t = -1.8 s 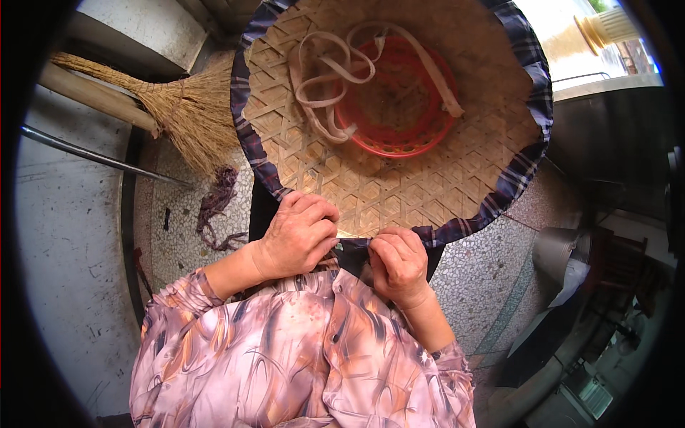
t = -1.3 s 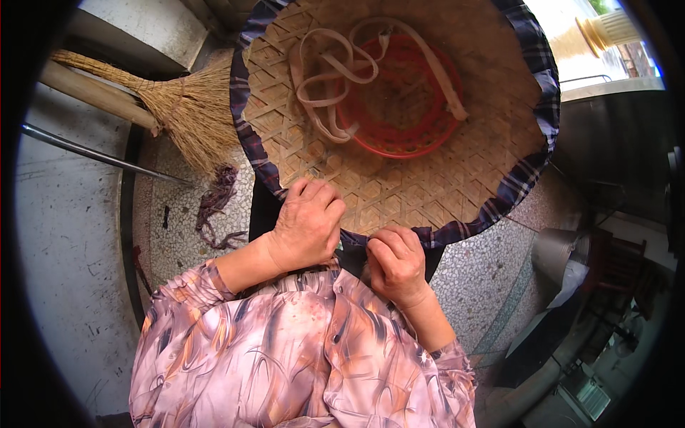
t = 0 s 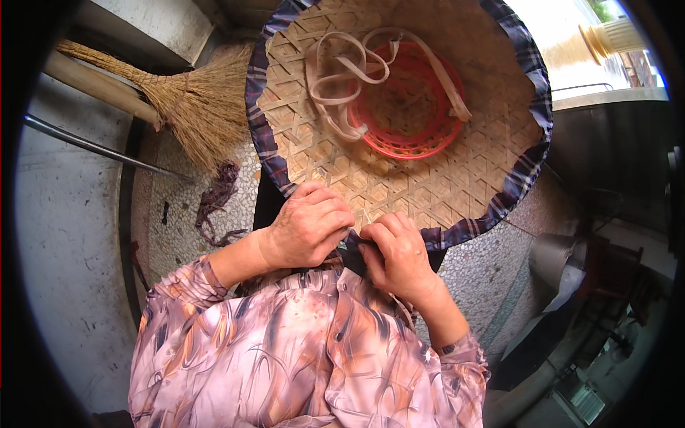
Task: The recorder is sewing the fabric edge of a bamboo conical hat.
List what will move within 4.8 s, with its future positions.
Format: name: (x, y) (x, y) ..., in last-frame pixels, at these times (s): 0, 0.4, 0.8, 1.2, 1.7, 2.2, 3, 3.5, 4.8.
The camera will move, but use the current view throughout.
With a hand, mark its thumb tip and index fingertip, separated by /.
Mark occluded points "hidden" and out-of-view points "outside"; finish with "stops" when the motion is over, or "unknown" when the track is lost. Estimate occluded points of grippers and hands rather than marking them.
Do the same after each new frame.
left hand: (343, 232)/(351, 221) (339, 241)/(351, 225) (340, 243)/(342, 235) (343, 234)/(342, 227) (337, 262)/(339, 255) (356, 241)/(360, 253) (363, 235)/(367, 254) (364, 239)/(374, 256) (364, 238)/(374, 252)
right hand: (367, 245)/(368, 238) (367, 243)/(369, 239) (367, 242)/(370, 240) (364, 240)/(366, 236) (364, 234)/(368, 234) (366, 231)/(369, 232) (411, 252)/(417, 227) (399, 258)/(398, 251) (388, 258)/(388, 255)

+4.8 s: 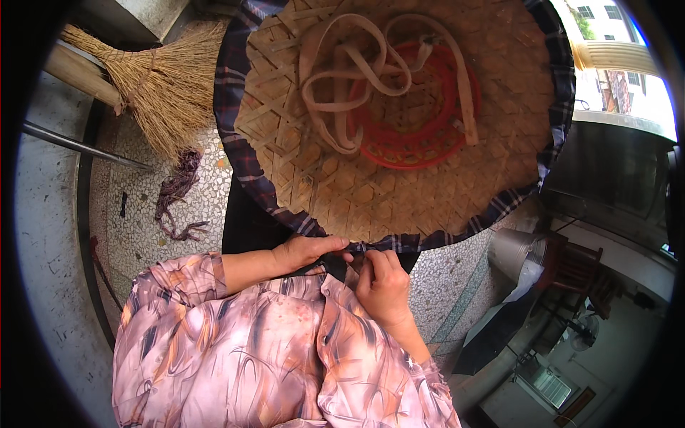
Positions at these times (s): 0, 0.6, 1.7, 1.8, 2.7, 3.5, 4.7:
sewing needle with dark thread: hidden hidden (362, 260) (362, 259) hidden hidden (359, 163)
left hand: (340, 241)/(350, 254) (341, 243)/(350, 258) (346, 246)/(352, 263) (346, 247)/(351, 264) (347, 245)/(351, 258) (332, 255)/(356, 249) (352, 243)/(358, 244)
right hand: (367, 263)/(367, 259) (370, 266)/(370, 259) (369, 268)/(371, 264) (368, 268)/(370, 264) (380, 245)/(385, 243) (362, 241)/(374, 237) (371, 175)/(359, 167)

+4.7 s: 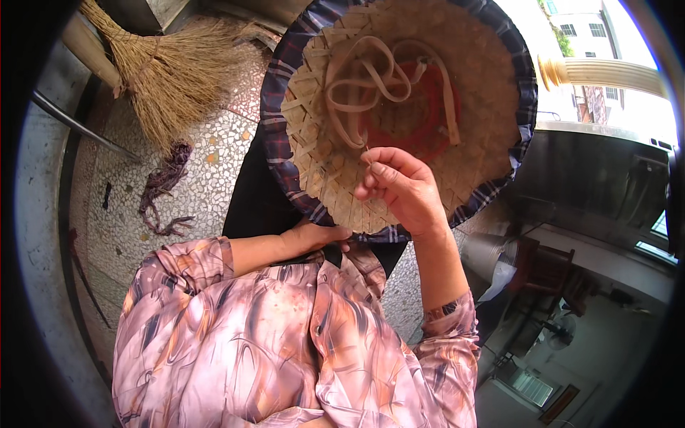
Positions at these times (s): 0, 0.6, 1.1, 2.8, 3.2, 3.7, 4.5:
bamboo conical hat with plaid fabric rim: (398, 113) (398, 98) (398, 115) stops
sewing needle with dark thread: (367, 154) (412, 115) hidden hidden hidden hidden hidden
left hand: (348, 231)/(353, 234) (345, 228)/(344, 242) (344, 232)/(344, 249) (333, 234)/(338, 247) (338, 232)/(340, 248) (334, 234)/(339, 248) (343, 233)/(343, 250)
right hand: (377, 165)/(366, 158) (419, 133)/(414, 111) (370, 242)/(370, 240) (350, 247)/(354, 248) (350, 248)/(354, 251) (350, 247)/(358, 244) (357, 252)/(360, 252)

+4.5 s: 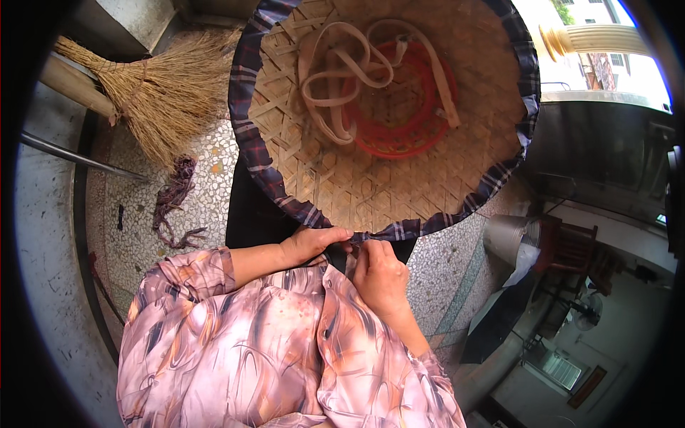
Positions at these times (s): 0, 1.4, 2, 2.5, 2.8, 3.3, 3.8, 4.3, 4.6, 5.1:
bamboo conical hat with plaid fabric rim: (387, 101) (386, 102) (388, 101) (387, 101) (384, 99) (383, 100) (386, 101) (370, 92) (342, 97) (372, 96)
sewing needle with dark thread: hidden (361, 244) hidden hidden hidden (360, 248) hidden hidden hidden (331, 239)
left hand: (347, 231)/(350, 249) (346, 234)/(349, 249) (343, 236)/(346, 250) (344, 236)/(349, 247) (344, 237)/(351, 248) (346, 237)/(353, 250) (342, 235)/(346, 246) (343, 234)/(344, 240) (324, 241)/(324, 245) (320, 254)/(320, 254)
right hand: (363, 251)/(365, 250) (366, 250)/(367, 246) (365, 248)/(366, 248) (361, 249)/(362, 248) (361, 244)/(362, 245) (364, 253)/(367, 252) (371, 222)/(373, 219) (431, 218)/(422, 209) (368, 253)/(364, 245) (337, 239)/(338, 233)

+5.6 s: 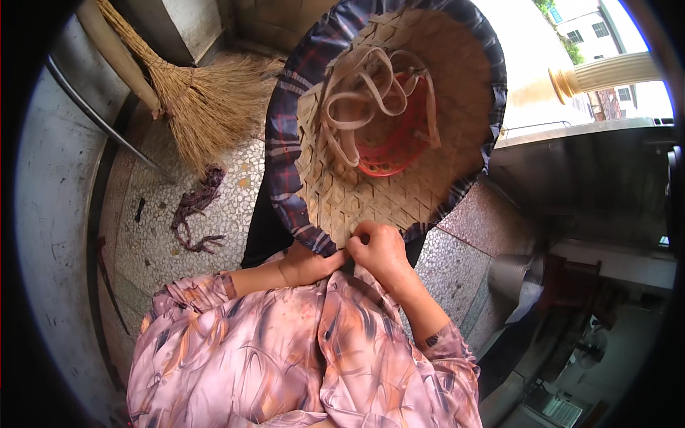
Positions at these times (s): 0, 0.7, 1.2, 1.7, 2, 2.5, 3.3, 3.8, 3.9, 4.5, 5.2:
bamboo conical hat with plaid fabric rim: (387, 123) (368, 126) (368, 128) stops
sewing needle with dark thread: hidden hidden hidden (361, 199) (388, 219) hidden hidden (347, 212) (348, 212) (355, 204) (365, 193)
left hand: (345, 254)/(345, 252) (337, 251)/(340, 247) (337, 254)/(343, 250) (338, 248)/(340, 245) (341, 249)/(343, 249) (331, 250)/(337, 251) (343, 249)/(346, 243) stops
right hand: (353, 239)/(357, 239) (363, 219)/(365, 218) (354, 223)/(358, 221) (368, 201)/(368, 203) (392, 224)/(382, 200) (457, 266)/(480, 254) (351, 217)/(354, 215) (356, 214)/(360, 211) (355, 209)/(358, 213) (359, 228)/(362, 221) (374, 192)/(366, 193)

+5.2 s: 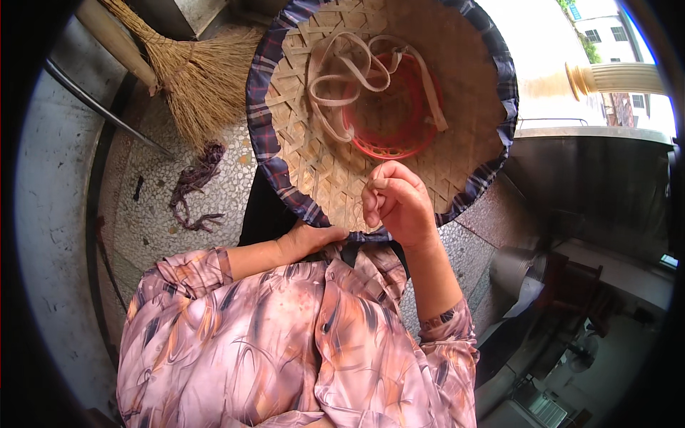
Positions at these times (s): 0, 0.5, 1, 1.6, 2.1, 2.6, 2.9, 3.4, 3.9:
sewing needle with dark thread: (370, 180) (436, 166) (401, 204) (348, 234) (350, 233) (345, 235) (346, 236) (345, 236) (354, 240)
left hand: (343, 235)/(344, 232) (338, 231)/(343, 236) (338, 230)/(341, 237) (337, 229)/(335, 245) (338, 229)/(337, 244) (330, 228)/(334, 240) (326, 230)/(335, 238) (327, 239)/(337, 238) (340, 232)/(348, 239)
right hand: (381, 180)/(372, 180) (445, 172)/(435, 163) (404, 208)/(404, 201) (356, 245)/(354, 239) (357, 245)/(356, 240) (353, 247)/(351, 242) (355, 246)/(355, 245) stops

